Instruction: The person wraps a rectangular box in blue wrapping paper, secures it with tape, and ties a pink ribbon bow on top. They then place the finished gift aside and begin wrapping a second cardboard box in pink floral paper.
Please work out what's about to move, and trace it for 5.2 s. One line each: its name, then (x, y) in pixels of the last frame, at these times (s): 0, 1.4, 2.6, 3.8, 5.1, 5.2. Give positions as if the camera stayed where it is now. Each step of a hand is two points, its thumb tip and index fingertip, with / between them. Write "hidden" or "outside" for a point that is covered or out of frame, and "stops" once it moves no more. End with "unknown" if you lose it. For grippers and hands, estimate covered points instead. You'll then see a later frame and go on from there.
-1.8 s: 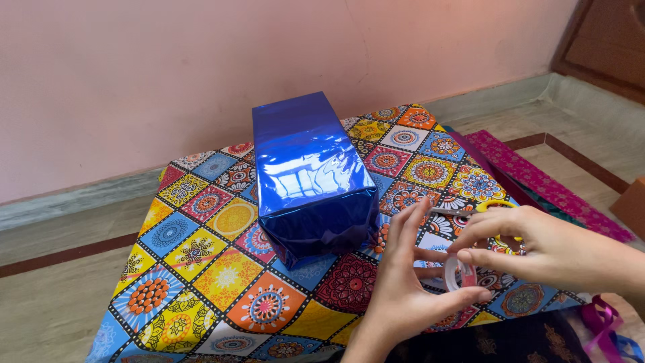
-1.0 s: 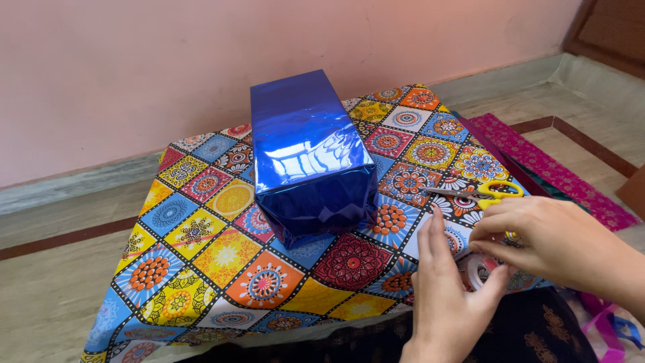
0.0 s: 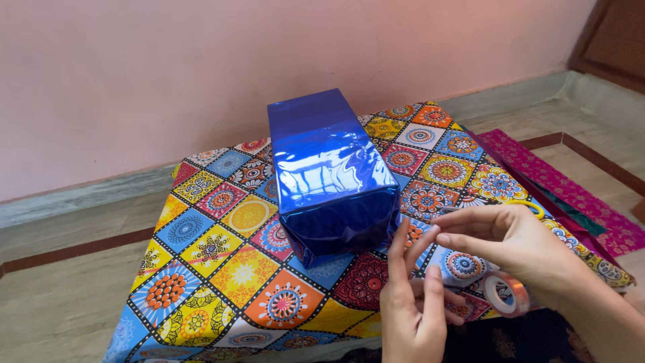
blue foil-wrapped box: (333, 176) (332, 164) (333, 160) (330, 147) (330, 153) (333, 161)
left hand: (430, 267)/(401, 219) (373, 233)/(367, 180) (371, 236)/(366, 181) (363, 212)/(360, 166) (361, 231)/(374, 178) (384, 237)/(394, 194)
right hand: (447, 236)/(438, 228) (389, 243)/(393, 232) (385, 236)/(394, 234) (374, 212)/(383, 202) (462, 223)/(453, 206) (476, 227)/(478, 216)

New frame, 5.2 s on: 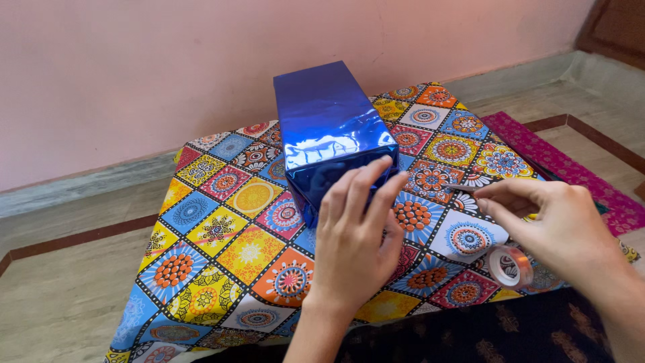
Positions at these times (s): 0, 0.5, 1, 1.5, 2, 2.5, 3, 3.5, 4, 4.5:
roll of clear tape: (510, 267) (510, 267) (510, 267) (510, 267) (515, 257) (503, 255) (473, 241) (444, 218) (441, 229) (458, 224)
left hand: (389, 217)/(400, 171) (478, 235)/(479, 215) (480, 237)/(477, 225) (480, 234)/(489, 233) (491, 232)/(492, 231) (499, 219)/(485, 209) (458, 211)/(449, 196) (478, 231)/(451, 196) (469, 227)/(448, 205) (489, 237)/(448, 183)
right hand: (482, 207)/(484, 196) (487, 247)/(503, 234) (501, 243)/(497, 230) (513, 232)/(501, 219) (511, 241)/(503, 216) (498, 250)/(497, 213) (480, 224)/(470, 205) (473, 208)/(465, 194) (468, 198)/(461, 192) (473, 190)/(460, 190)

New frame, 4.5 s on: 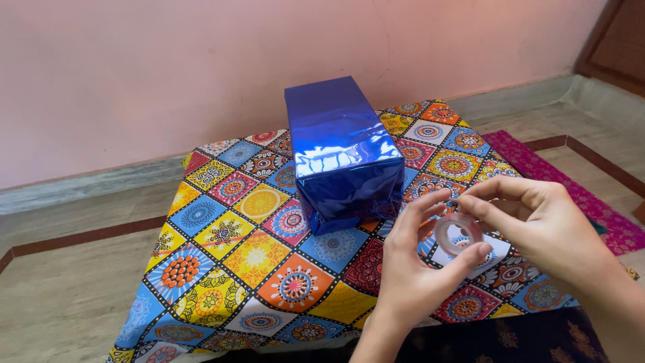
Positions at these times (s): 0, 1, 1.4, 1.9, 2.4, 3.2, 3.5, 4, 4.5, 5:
roll of clear tape: (458, 234) (452, 244) (453, 258) (441, 263) (441, 263) (439, 267) (452, 269) (457, 267) (456, 264) (471, 270)
yellow-handled scissors: (503, 207) (503, 207) (503, 207) (507, 211) (502, 210) (507, 250) (509, 248) (514, 246) (492, 217) (491, 219)
left hand: (486, 249)/(448, 197) (469, 247)/(444, 216) (473, 261)/(465, 224) (462, 274)/(445, 223) (463, 285)/(442, 222) (460, 295)/(433, 217) (471, 300)/(450, 219) (475, 299)/(446, 209) (474, 295)/(435, 198) (491, 304)/(449, 212)
right hand: (471, 204)/(459, 204) (462, 207)/(459, 207) (461, 215)/(456, 212) (526, 218)/(517, 198) (509, 224)/(496, 199) (509, 268)/(486, 248) (515, 265)/(486, 245) (519, 255)/(496, 242) (502, 230)/(486, 218) (469, 256)/(468, 255)

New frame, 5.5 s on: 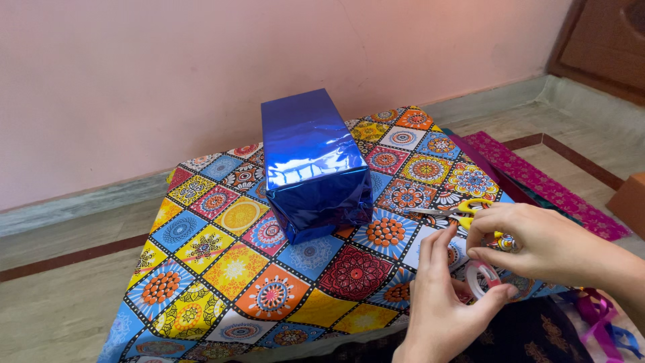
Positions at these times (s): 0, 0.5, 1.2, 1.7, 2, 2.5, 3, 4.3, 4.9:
left hand: (516, 291)/(450, 225) (507, 285)/(430, 219) (453, 272)/(409, 212) (402, 260)/(369, 218) (378, 244)/(375, 227) (343, 249)/(349, 246) (308, 246)/(312, 241) (297, 234)/(300, 235) (297, 245)/(298, 246)
right hand: (475, 258)/(474, 249) (467, 254)/(468, 244) (432, 231)/(419, 227) (397, 233)/(397, 221) (393, 228)/(381, 212) (352, 240)/(347, 219) (316, 241)/(314, 226) (300, 230)/(289, 176) (308, 241)/(287, 179)

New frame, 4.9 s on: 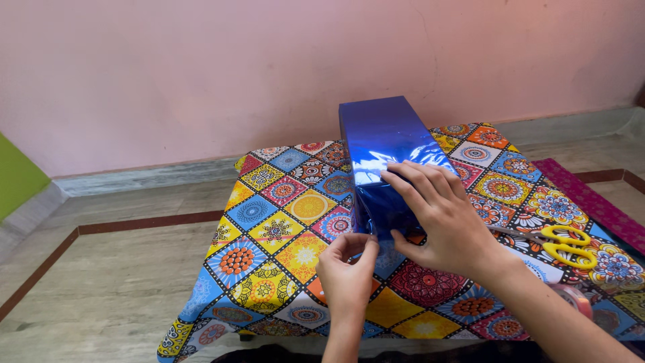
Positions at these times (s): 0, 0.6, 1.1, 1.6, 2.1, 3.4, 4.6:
blue foil-wrapped box: (393, 163) (393, 163) (395, 161) (396, 162) (395, 160) (400, 159) (401, 176)
left hand: (372, 239)/(372, 241) (372, 234)/(373, 237) (371, 229)/(371, 230) (372, 229)/(372, 229) (371, 226)/(370, 227) (374, 225)/(360, 215) (363, 196)/(354, 178)
right hand: (393, 235)/(388, 172) (382, 225)/(386, 172) (383, 229)/(386, 170) (383, 225)/(388, 172) (383, 217)/(387, 171) (384, 220)/(386, 172) (471, 196)/(462, 184)

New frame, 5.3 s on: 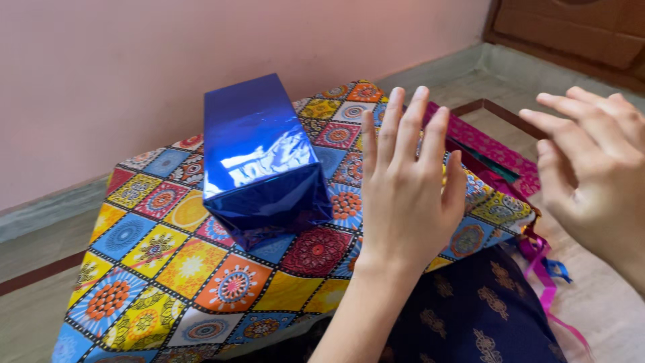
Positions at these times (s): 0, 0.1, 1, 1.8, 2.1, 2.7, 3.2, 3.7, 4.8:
blue foil-wrapped box: (262, 161) (262, 161) (262, 161) (262, 161) (262, 161) (262, 161) (244, 178) (146, 208) (146, 208)
pink pull-bow ribbon: (539, 267) (539, 267) (561, 293) (585, 227) (595, 186) (408, 180) (377, 210) (327, 215) (284, 165)
left hand: (457, 154)/(439, 109) (498, 159)/(484, 118) (558, 256)/(553, 251) (550, 227)/(552, 236) (607, 211)/(592, 209) (414, 174)/(403, 161) (381, 188)/(366, 169) (309, 172)/(307, 167) (298, 192)/(309, 194)
right hand: (545, 143)/(530, 118) (589, 151)/(574, 133) (549, 248)/(556, 239) (601, 211)/(585, 207) (602, 156)/(588, 147) (411, 137)/(409, 113) (248, 147)/(254, 141) (204, 149)/(215, 145) (325, 175)/(343, 151)

